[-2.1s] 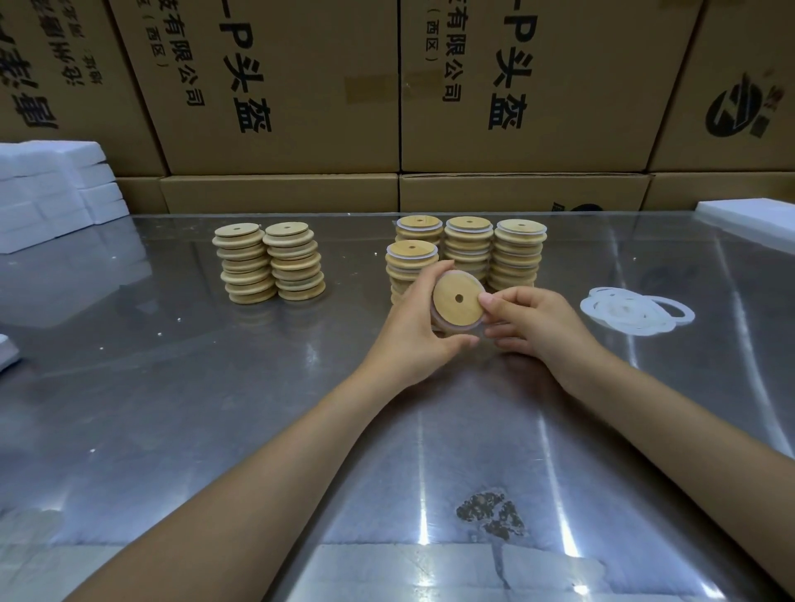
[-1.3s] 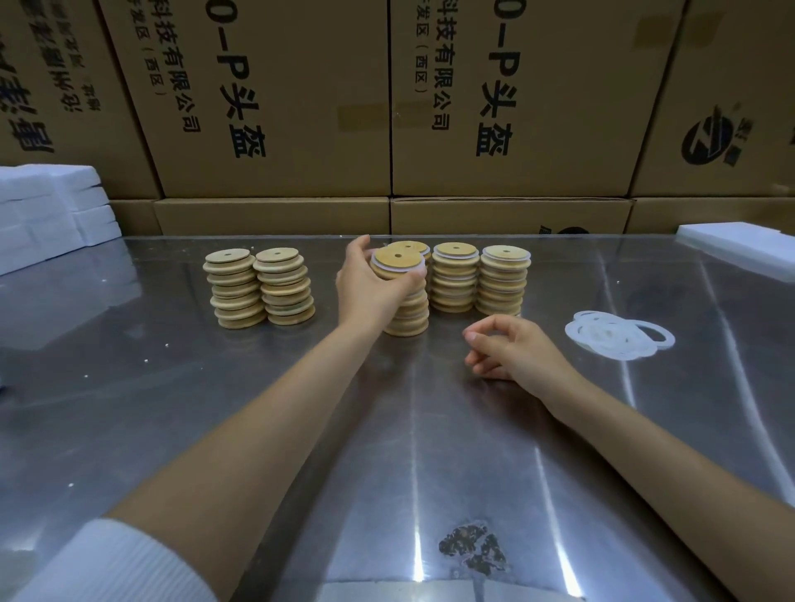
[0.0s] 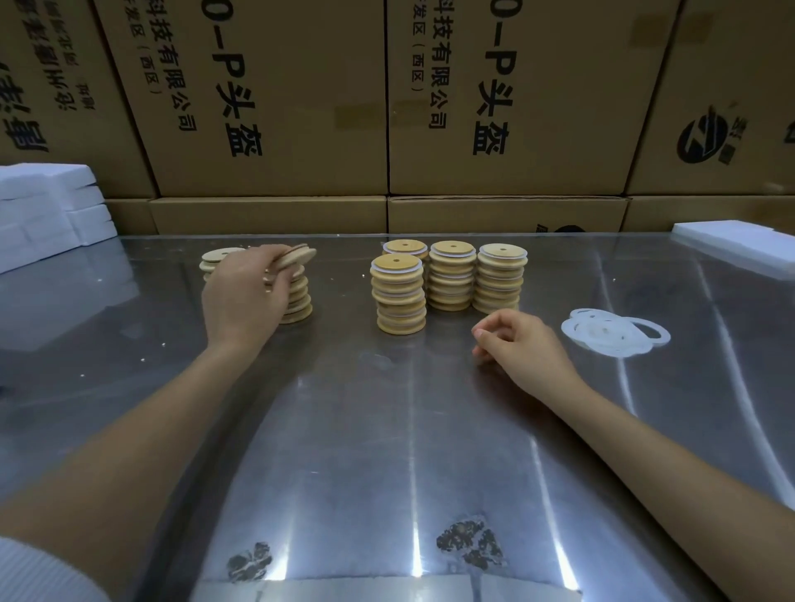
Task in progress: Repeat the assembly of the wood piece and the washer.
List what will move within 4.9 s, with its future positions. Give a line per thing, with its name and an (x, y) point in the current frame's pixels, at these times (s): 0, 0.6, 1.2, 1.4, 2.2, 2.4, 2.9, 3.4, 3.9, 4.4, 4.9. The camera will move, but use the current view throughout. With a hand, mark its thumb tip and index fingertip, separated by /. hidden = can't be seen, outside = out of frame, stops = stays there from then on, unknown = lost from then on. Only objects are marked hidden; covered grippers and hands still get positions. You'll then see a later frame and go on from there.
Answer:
round wooden lid with center hole: (291, 258) (464, 335) (463, 364) (461, 363) (463, 359) (466, 351) (454, 345) (456, 341) stops
translucent white ring washer: hidden (552, 330) (519, 307) (477, 322) (462, 356) (464, 349) (453, 349) (456, 341) stops
left hand: (286, 263)/(284, 250) (459, 340)/(457, 328) (474, 378)/(461, 337) (475, 391)/(449, 316) (471, 383)/(461, 318) (485, 386)/(462, 312) (448, 335)/(433, 331) (443, 327)/(439, 329) (437, 324)/(437, 327) (434, 324)/(434, 327) (437, 347)/(423, 327)
right hand: (478, 329)/(475, 334) (562, 330)/(558, 322) (540, 277)/(534, 264) (487, 303)/(479, 289) (450, 347)/(462, 338) (455, 329)/(468, 326) (453, 322)/(462, 317) (467, 313)/(471, 319) (471, 312)/(472, 320) (470, 319)/(472, 329) (464, 322)/(478, 324)

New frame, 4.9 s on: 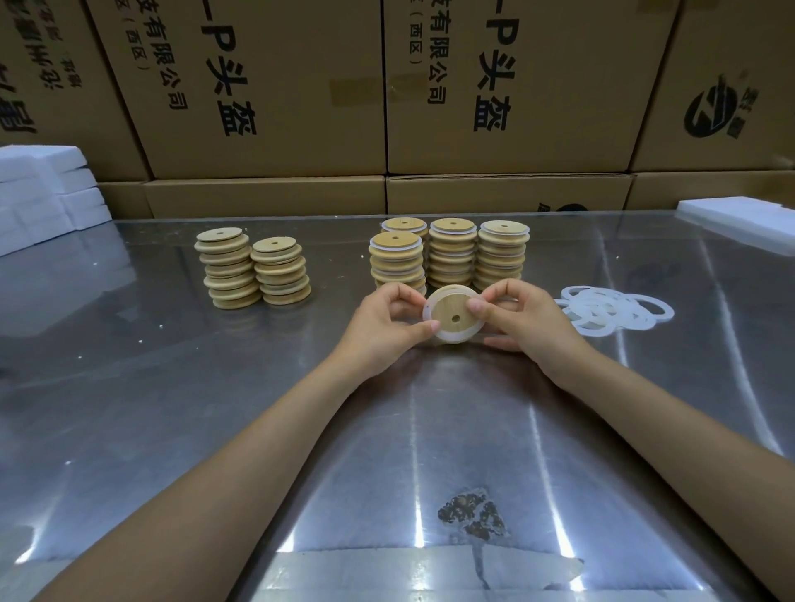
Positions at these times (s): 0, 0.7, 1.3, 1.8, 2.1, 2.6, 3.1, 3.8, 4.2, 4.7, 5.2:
round wooden lid with center hole: (453, 314) (453, 315) (448, 318) (449, 305) (444, 316) (436, 308) (434, 311) (424, 303) (425, 303) (446, 319) (448, 323)
translucent white ring washer: (453, 315) (453, 317) (449, 319) (450, 308) (444, 316) (436, 308) (434, 311) (424, 303) (425, 303) (446, 322) (448, 323)
left hand: (438, 325)/(423, 304) (430, 311)/(426, 312) (440, 341)/(440, 306) (447, 332)/(444, 310) (467, 335)/(454, 311) (460, 326)/(448, 294) (461, 325)/(439, 308) (451, 313)/(427, 299) (454, 314)/(426, 297) (469, 345)/(449, 297) (455, 330)/(447, 308)
right hand: (465, 299)/(479, 301) (465, 302)/(479, 306) (459, 304)/(475, 306) (468, 283)/(477, 291) (447, 296)/(460, 301) (449, 289)/(457, 293) (447, 293)/(454, 296) (450, 298)/(450, 297) (449, 295)/(454, 314) (465, 298)/(475, 308) (462, 308)/(461, 310)

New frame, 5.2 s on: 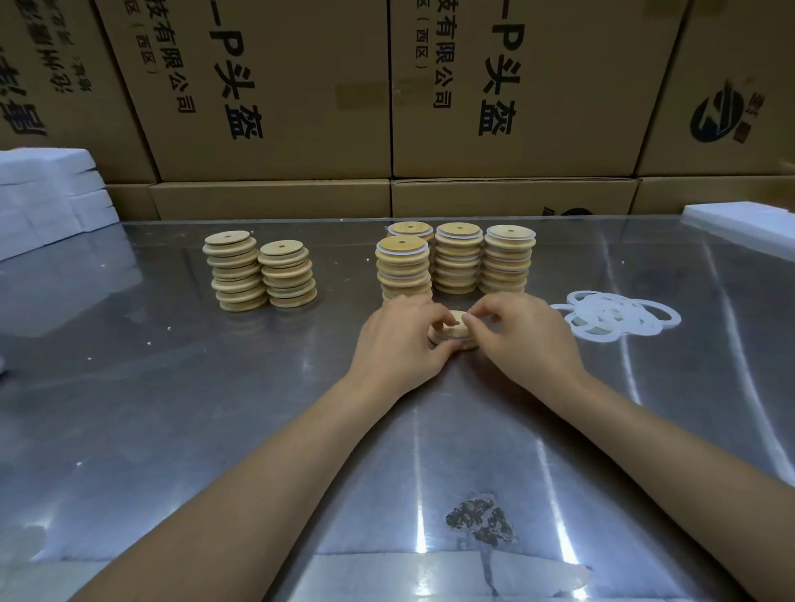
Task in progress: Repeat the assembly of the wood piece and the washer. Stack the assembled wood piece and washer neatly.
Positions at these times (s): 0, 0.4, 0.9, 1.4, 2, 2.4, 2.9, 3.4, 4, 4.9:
round wooden lid with center hole: (455, 328) (455, 304) stops
translucent white ring washer: (455, 328) (456, 304) (459, 303) (459, 303) (459, 303) (459, 303) (459, 303) (459, 303) hidden hidden
round wooden lid with center hole: (282, 251) (282, 251) (282, 251) (296, 253) (451, 347) (492, 343) (491, 343) (488, 345) (465, 332) (458, 320)
translucent white ring washer: hidden hidden hidden (545, 314) (499, 305) (505, 292) (491, 336) (487, 334) (465, 326) (459, 323)
left hand: (462, 335)/(453, 313) (461, 336)/(451, 303) (358, 273)/(358, 260) (290, 269)/(294, 252) (449, 352)/(461, 339) (498, 363)/(499, 339) (458, 342)/(455, 322) (487, 351)/(476, 332) (451, 323)/(448, 312) (440, 306)/(440, 305)
right hand: (468, 313)/(467, 314) (464, 326)/(460, 299) (509, 310)/(509, 302) (561, 321)/(542, 306) (495, 303)/(484, 289) (500, 290)/(497, 273) (490, 317)/(474, 305) (466, 349)/(482, 330) (458, 316)/(464, 303) (474, 298)/(476, 307)

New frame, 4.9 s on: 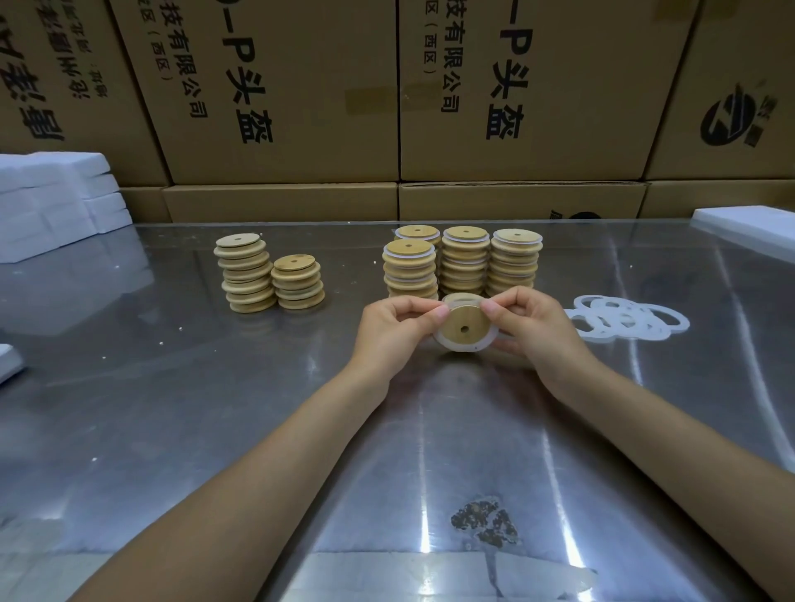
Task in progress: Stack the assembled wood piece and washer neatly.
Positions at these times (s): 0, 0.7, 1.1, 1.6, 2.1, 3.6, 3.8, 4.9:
round wooden lid with center hole: (465, 323) (461, 323) (463, 311) (454, 324) (451, 314) (458, 310) (485, 303) (464, 296)
translucent white ring washer: (466, 326) (461, 325) (464, 312) (454, 324) (451, 314) (458, 311) (485, 303) (464, 296)
left hand: (447, 309)/(447, 308) (456, 340)/(448, 314) (462, 327)/(452, 321) (480, 338)/(452, 322) (481, 322)/(452, 310) (455, 304)/(443, 287) (445, 303)/(443, 293) (454, 324)/(470, 321)
right hand: (480, 302)/(482, 310) (479, 305)/(482, 311) (488, 289)/(481, 295) (460, 301)/(466, 309) (461, 293)/(470, 293) (445, 333)/(463, 289) (471, 313)/(495, 286) (464, 299)/(487, 279)

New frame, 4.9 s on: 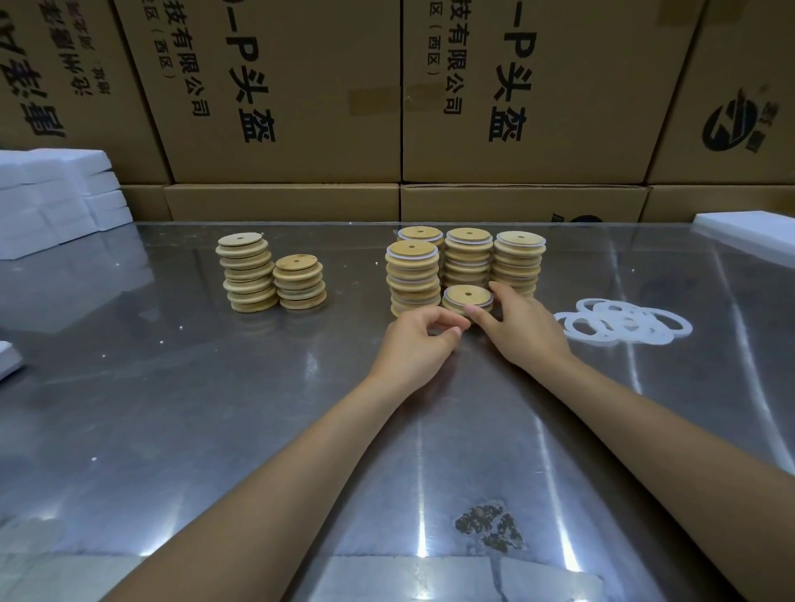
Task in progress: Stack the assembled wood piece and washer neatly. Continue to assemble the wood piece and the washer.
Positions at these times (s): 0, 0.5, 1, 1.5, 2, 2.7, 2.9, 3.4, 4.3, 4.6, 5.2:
round wooden lid with center hole: (297, 264) (297, 264) (297, 264) (317, 274) (466, 339) (479, 353) (479, 353) (491, 370) (465, 365) (462, 340) (469, 335)
translucent white ring washer: hidden hidden (546, 320) (543, 327) (525, 320) (493, 342) (492, 352) (492, 365) (469, 358) (461, 337) (469, 336)
left hand: (457, 326)/(474, 323) (402, 297)/(416, 286) (328, 301)/(308, 258) (316, 278)/(323, 262) (456, 336)/(477, 322) (439, 326)/(441, 323) (445, 329)/(444, 322) (485, 356)/(483, 337) (453, 337)/(455, 336) (459, 322)/(453, 312) (464, 317)/(460, 314)
right hand: (467, 301)/(490, 281) (473, 305)/(498, 295) (544, 337)/(549, 327) (551, 330)/(545, 312) (531, 311)/(528, 291) (474, 333)/(473, 310) (490, 325)/(478, 307) (467, 345)/(468, 340) (452, 391)/(465, 353) (452, 371)/(463, 311) (482, 314)/(485, 316)

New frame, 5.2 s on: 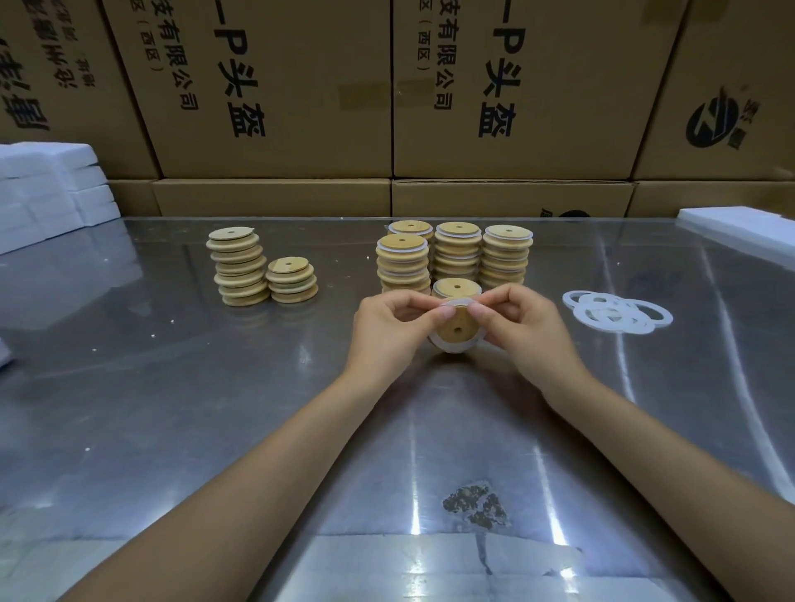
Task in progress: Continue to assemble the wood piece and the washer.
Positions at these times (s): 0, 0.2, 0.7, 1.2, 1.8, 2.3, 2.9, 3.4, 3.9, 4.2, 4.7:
round wooden lid with center hole: (457, 325) (457, 326) (461, 327) (462, 326) (459, 325) (455, 326) (455, 314) (449, 306) (447, 308) (443, 307) (432, 294)
translucent white ring washer: (457, 326) (458, 327) (461, 328) (462, 328) (459, 326) (456, 328) (456, 314) (451, 307) (449, 308) (445, 308) (432, 293)
left hand: (452, 308)/(448, 304) (447, 308)/(445, 307) (443, 309)/(443, 311) (446, 309)/(444, 312) (449, 313)/(443, 312) (450, 342)/(444, 307) (467, 336)/(448, 321) (465, 327)/(448, 303) (468, 327)/(462, 297) (468, 325)/(459, 296) (461, 314)/(451, 293)
right hand: (470, 304)/(473, 307) (476, 301)/(474, 307) (479, 300)/(475, 305) (479, 300)/(474, 303) (478, 306)/(471, 310) (473, 313)/(477, 316) (469, 292)/(474, 293) (466, 286)/(473, 288) (471, 283)/(478, 293) (464, 290)/(471, 292) (460, 294)/(467, 297)

